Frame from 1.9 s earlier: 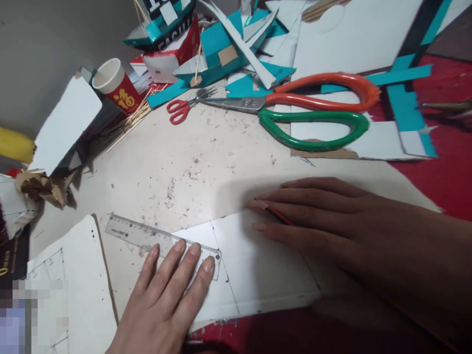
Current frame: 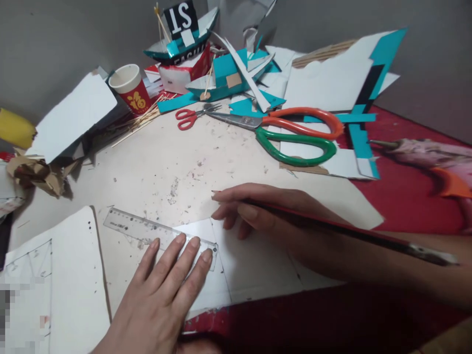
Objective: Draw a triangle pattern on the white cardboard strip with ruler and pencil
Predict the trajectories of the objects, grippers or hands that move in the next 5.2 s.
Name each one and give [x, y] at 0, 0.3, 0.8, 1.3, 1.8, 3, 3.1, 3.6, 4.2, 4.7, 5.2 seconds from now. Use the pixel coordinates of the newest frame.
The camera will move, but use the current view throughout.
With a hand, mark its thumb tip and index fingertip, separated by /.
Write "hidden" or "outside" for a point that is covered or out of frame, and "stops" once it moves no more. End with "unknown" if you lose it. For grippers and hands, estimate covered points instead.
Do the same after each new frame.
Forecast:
red and black pencil: [332, 227] [334, 233] [332, 238] [333, 239] [338, 242] [250, 207] [243, 204] [229, 212] [223, 209] stops
left hand: [216, 343]/[209, 255] [215, 343]/[209, 256] [216, 352]/[210, 255] [212, 342]/[210, 255] [211, 344]/[208, 255] [220, 340]/[211, 255] [220, 337]/[212, 254] [216, 333]/[212, 255] [220, 333]/[213, 254] [221, 338]/[212, 255] [220, 340]/[211, 256]
right hand: [235, 205]/[215, 201] [233, 212]/[213, 205] [236, 215]/[213, 206] [235, 215]/[212, 206] [236, 217]/[212, 206] [193, 228]/[186, 232] [191, 223]/[185, 227] [186, 230]/[180, 235] [185, 230]/[178, 237] [186, 229]/[179, 236] [187, 230]/[182, 238]

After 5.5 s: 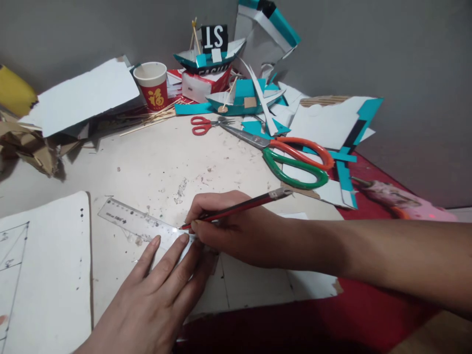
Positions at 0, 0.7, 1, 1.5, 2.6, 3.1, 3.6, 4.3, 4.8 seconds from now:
red and black pencil: [236, 209] [243, 207] [248, 208] [253, 213] [286, 232] [361, 214] [295, 207] [269, 212] [266, 207]
right hand: [198, 228]/[194, 236] [206, 231]/[204, 241] [211, 233]/[212, 245] [213, 236]/[218, 248] [239, 245]/[242, 262] [246, 230]/[237, 244] [236, 223]/[232, 227] [225, 230]/[223, 232] [222, 228]/[222, 230]

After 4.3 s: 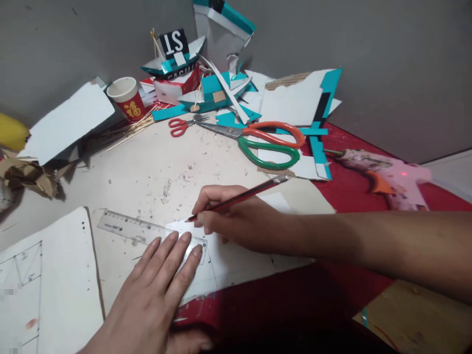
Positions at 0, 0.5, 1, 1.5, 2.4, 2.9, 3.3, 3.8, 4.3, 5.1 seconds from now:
clear plastic ruler: [151, 236] [153, 233] [154, 235] [154, 235] [154, 235] [151, 243] [150, 247] [150, 265] outside outside
red and black pencil: [237, 199] [235, 195] [210, 203] [204, 204] [203, 206] [241, 197] [288, 266] [289, 270] [361, 326] hidden
left hand: [205, 340]/[200, 253] [208, 331]/[199, 248] [211, 331]/[197, 248] [210, 333]/[195, 250] [208, 330]/[197, 250] [207, 340]/[199, 258] [166, 285]/[164, 235] [146, 272]/[144, 266] [175, 337]/outside outside
right hand: [202, 222]/[200, 223] [201, 220]/[199, 221] [186, 223]/[181, 227] [183, 223]/[177, 228] [180, 224]/[176, 229] [189, 214]/[177, 216] [244, 248]/[222, 219] [256, 261]/[238, 228] [224, 309]/[232, 302] [368, 297]/[330, 277]

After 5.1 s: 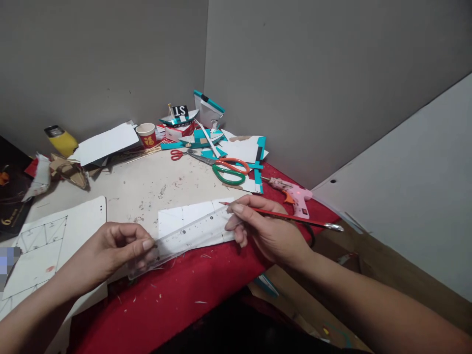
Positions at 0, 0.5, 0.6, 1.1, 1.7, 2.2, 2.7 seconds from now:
clear plastic ruler: [181, 242] [191, 235] [195, 233] [216, 215] [183, 182] [163, 165] [201, 182]
red and black pencil: [282, 216] [269, 221] [262, 223] [283, 206] [239, 174] [210, 215] [238, 206]
left hand: [158, 242]/[147, 263] [163, 237]/[154, 257] [167, 236]/[159, 256] [163, 236]/[159, 254] [177, 208]/[179, 205] [160, 176]/[171, 174] [208, 297]/[192, 245]
right hand: [231, 205]/[231, 213] [221, 221]/[219, 212] [217, 224]/[214, 217] [235, 199]/[234, 196] [179, 182]/[176, 178] [172, 223]/[172, 214] [224, 207]/[224, 202]

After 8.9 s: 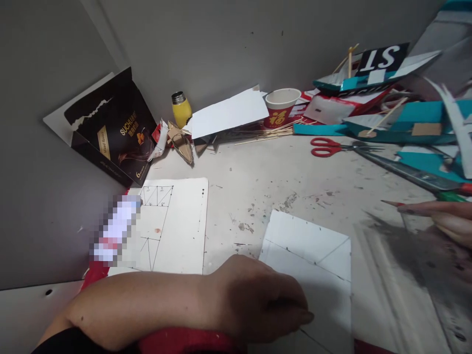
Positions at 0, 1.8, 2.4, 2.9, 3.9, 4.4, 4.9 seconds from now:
clear plastic ruler: hidden outside [418, 267] [423, 281] outside [454, 279] [411, 269]
white cardboard strip with pencil lines: [304, 295] [313, 288] stops
left hand: [309, 323]/[302, 322] outside/[422, 328] outside/[406, 323] [430, 225]/[370, 210] outside/[403, 194] [427, 201]/[426, 203] [399, 202]/[371, 190]

